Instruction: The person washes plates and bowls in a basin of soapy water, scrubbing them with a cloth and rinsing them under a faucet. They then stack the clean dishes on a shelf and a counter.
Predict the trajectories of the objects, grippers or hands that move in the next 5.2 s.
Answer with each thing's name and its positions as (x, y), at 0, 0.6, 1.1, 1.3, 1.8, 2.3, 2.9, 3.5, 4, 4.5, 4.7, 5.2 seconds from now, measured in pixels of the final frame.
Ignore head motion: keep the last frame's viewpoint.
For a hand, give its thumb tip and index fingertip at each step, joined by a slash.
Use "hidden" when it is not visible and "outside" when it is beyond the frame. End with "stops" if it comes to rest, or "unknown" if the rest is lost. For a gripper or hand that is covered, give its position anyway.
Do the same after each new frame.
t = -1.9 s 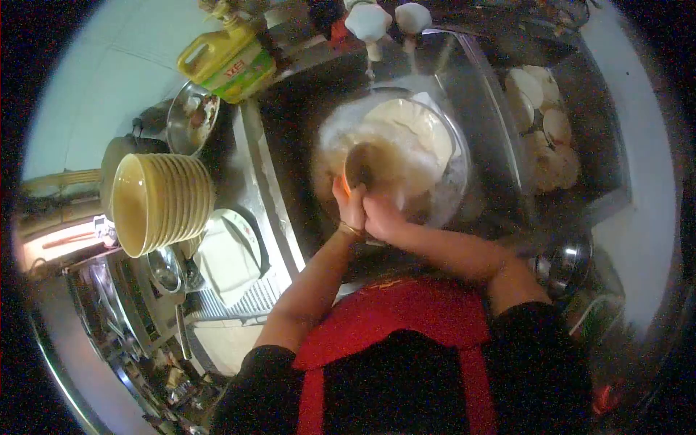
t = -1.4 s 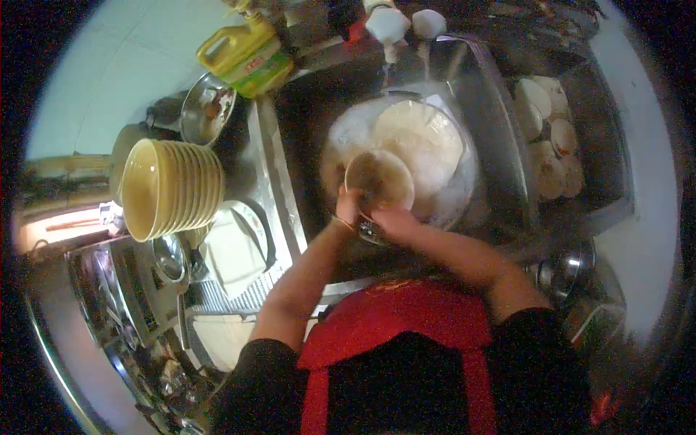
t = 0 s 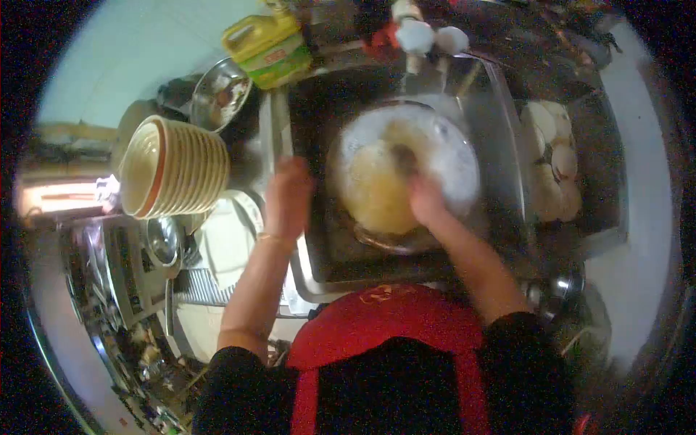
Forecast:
grey dishcloth: (405, 160) (420, 169) (387, 155) (392, 184) (387, 212) (384, 221) (419, 212) (457, 202) (457, 202) (430, 205) (423, 194) (403, 168)
large cream plate: (378, 187) (389, 180) (388, 201) (376, 176) (353, 142) (353, 149) (385, 206) (519, 86) (502, 71) stops
cream rectangular plate: hidden hidden hidden hidden hidden (428, 198) (428, 198) (428, 198) (428, 198) (401, 196) (402, 208) (385, 186)
left hand: (304, 178)/(301, 168) (372, 181)/(359, 172) (367, 207)/(371, 201) (350, 183)/(358, 181) (345, 173)/(346, 164) (344, 194)/(334, 182) (338, 219)/(343, 212) (375, 205)/(372, 192) (355, 206)/(353, 196) (380, 182)/(373, 171) (378, 199)/(374, 191) (370, 201)/(372, 190)
right hand: (414, 197)/(413, 186) (428, 189)/(427, 184) (373, 183)/(368, 180) (384, 215)/(386, 197) (389, 178)/(379, 176) (369, 194)/(368, 192) (434, 224)/(432, 211) (543, 119)/(541, 107) (523, 98)/(525, 100) (436, 209)/(429, 193) (432, 208)/(426, 191) (397, 175)/(396, 166)

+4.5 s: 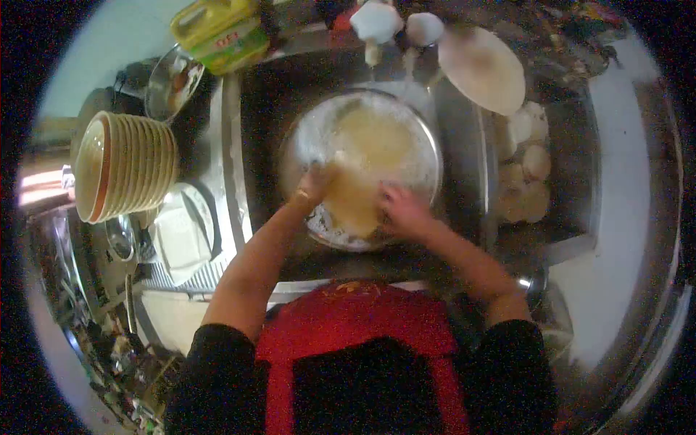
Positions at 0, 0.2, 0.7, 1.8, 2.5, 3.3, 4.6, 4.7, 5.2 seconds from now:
grey dishcloth: (384, 209) (376, 198) (356, 169) (387, 178) (337, 182) (372, 192) (327, 192) (331, 195) (338, 182)
cream rectangular plate: (352, 198) (355, 208) (333, 191) (336, 179) (327, 195) (183, 236) stops
white square plate: hidden hidden hidden hidden hidden (372, 171) (327, 172) (326, 172) (322, 186)
left hand: (334, 177)/(329, 163) (333, 193)/(330, 183) (321, 200)/(324, 187) (322, 196)/(323, 184) (313, 211)/(313, 196) (218, 257)/(205, 239) (312, 192)/(318, 187) (307, 192)/(317, 188) (280, 183)/(302, 179)
right hand: (393, 207)/(387, 190) (390, 205)/(384, 187) (353, 170)/(353, 159) (381, 179)/(378, 170) (361, 192)/(359, 176) (400, 183)/(401, 170) (336, 218)/(333, 202) (344, 216)/(339, 200) (374, 185)/(381, 172)

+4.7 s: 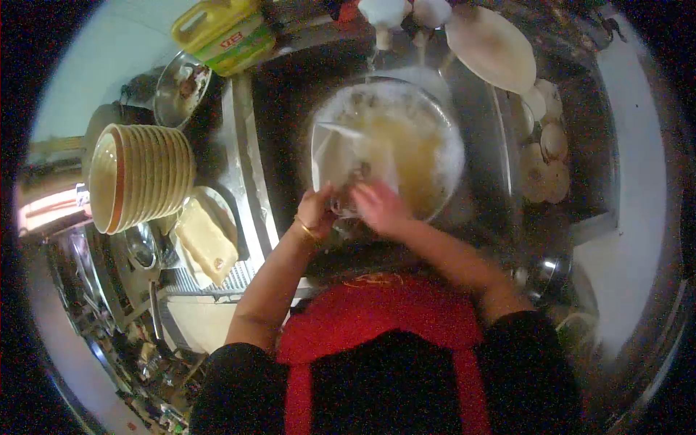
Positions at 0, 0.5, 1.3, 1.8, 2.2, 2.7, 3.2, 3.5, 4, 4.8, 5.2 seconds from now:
grey dishcloth: (353, 185) (362, 169) (376, 140) (424, 17) (405, 75) (345, 170) (366, 126) (363, 126) (357, 119) (364, 126) (417, 149)
white square plate: (346, 163) (343, 177) (332, 186) (297, 183) (312, 193) (339, 183) (353, 191) (354, 191) (347, 188) (345, 192) (315, 166)
left hand: (329, 184)/(338, 180) (300, 178)/(322, 172) (283, 187)/(303, 176) (249, 200)/(272, 183) (269, 200)/(292, 190) (311, 181)/(331, 177) (302, 178)/(326, 175) (304, 179)/(326, 175) (290, 181)/(312, 172) (290, 184)/(312, 175) (245, 179)/(277, 157)
right hand: (367, 206)/(361, 190) (395, 173)/(401, 159) (379, 158)/(379, 149) (445, 27)/outside (408, 59)/(425, 39) (357, 181)/(353, 165) (373, 141)/(364, 123) (377, 143)/(366, 129) (378, 143)/(368, 126) (378, 151)/(367, 131) (423, 166)/(418, 141)

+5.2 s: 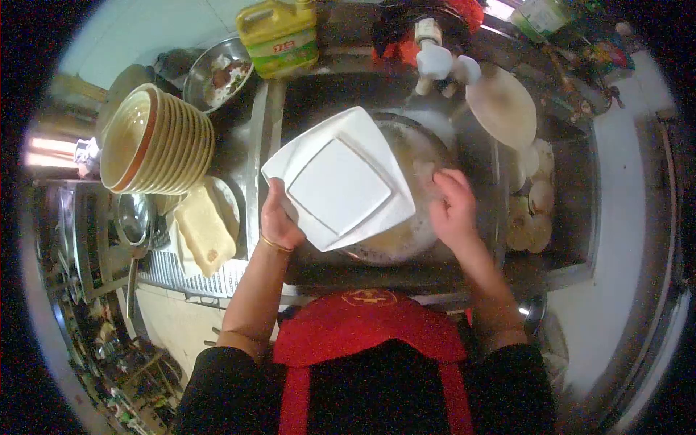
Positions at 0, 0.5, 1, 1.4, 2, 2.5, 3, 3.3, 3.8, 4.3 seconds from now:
grey dishcloth: (430, 183) (401, 170) (367, 157) (338, 172) (378, 132) (355, 192) (328, 243) (386, 207) (430, 203) (407, 176)
white square plate: (339, 179) (357, 189) (368, 212) (368, 209) (355, 185) (329, 157) (292, 163) (203, 227) (209, 230) (209, 230)
left hand: (273, 176)/(304, 165) (295, 184)/(311, 173) (353, 194)/(360, 187) (361, 201)/(360, 177) (317, 176)/(327, 167) (277, 161)/(292, 154) (246, 182)/(252, 186) (200, 266)/(198, 263) (239, 249)/(219, 233) (355, 202)/(357, 190)
right hand: (432, 198)/(432, 176) (404, 169)/(404, 152) (380, 174)/(373, 158) (359, 187)/(345, 174) (387, 152)/(375, 140) (374, 208)/(362, 204) (339, 241)/(331, 231) (387, 216)/(385, 201) (423, 204)/(428, 190) (388, 187)/(392, 178)

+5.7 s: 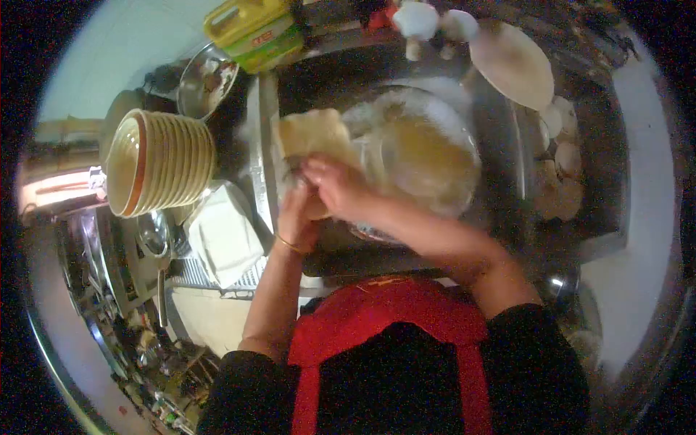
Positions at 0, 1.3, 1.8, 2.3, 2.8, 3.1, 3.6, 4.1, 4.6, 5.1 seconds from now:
grey dishcloth: (294, 170) (344, 183) (406, 163) (409, 170) (361, 171) (391, 131) (397, 158) (403, 185) (434, 181) hidden
cream rectangular plate: (318, 152) (333, 148) (351, 159) (354, 169) (358, 178) (359, 184) (344, 197) (222, 244) (221, 241) (215, 242)
left hand: (304, 186)/(311, 178) (321, 185)/(321, 157) (298, 174)/(318, 166) (347, 179)/(352, 174) (362, 187)/(359, 177) (345, 200)/(343, 179) (299, 249)/(276, 207) (193, 260)/(194, 255) (195, 222)/(186, 224) (314, 169)/(301, 151)
right hand: (323, 183)/(307, 167) (358, 210)/(349, 196) (390, 176)/(389, 164) (406, 176)/(408, 164) (375, 184)/(371, 162) (395, 139)/(395, 132) (390, 187)/(382, 182) (397, 186)/(401, 176) (433, 184)/(439, 173) (429, 162)/(436, 147)

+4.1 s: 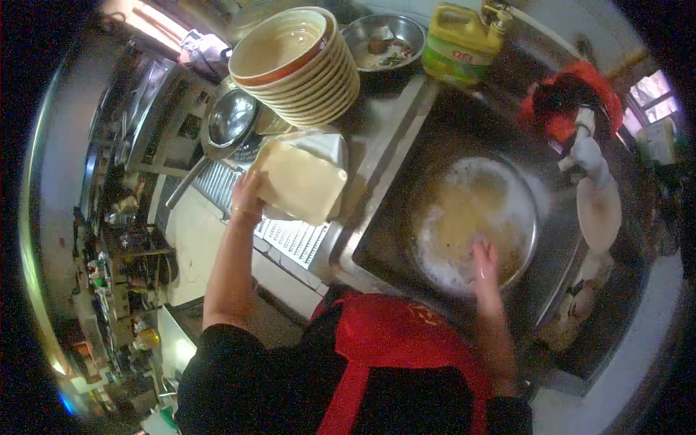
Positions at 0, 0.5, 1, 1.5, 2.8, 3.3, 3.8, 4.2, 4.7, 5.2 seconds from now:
grey dishcloth: (477, 244) (493, 255) hidden hidden (474, 234) (475, 253) (531, 306) (588, 254) (564, 247) hidden
round white plate: hidden hidden hidden hidden (466, 196) (481, 191) (526, 247) (603, 208) stops
left hand: (259, 174)/(262, 170) (276, 144)/(265, 138) (429, 184)/(428, 162) (446, 208)/(442, 200) (453, 205)/(453, 195) (465, 219)/(467, 210) (482, 250)/(485, 244) (449, 230)/(453, 229) (440, 216)/(441, 219) (431, 227)/(427, 231)
right hand: (475, 242)/(478, 235) (494, 257)/(499, 251) (492, 238)/(504, 230) (483, 221)/(490, 216) (479, 223)/(480, 219) (488, 242)/(484, 234) (545, 293)/(543, 285) (604, 245)/(601, 242) (564, 245)/(570, 237) (480, 237)/(491, 228)

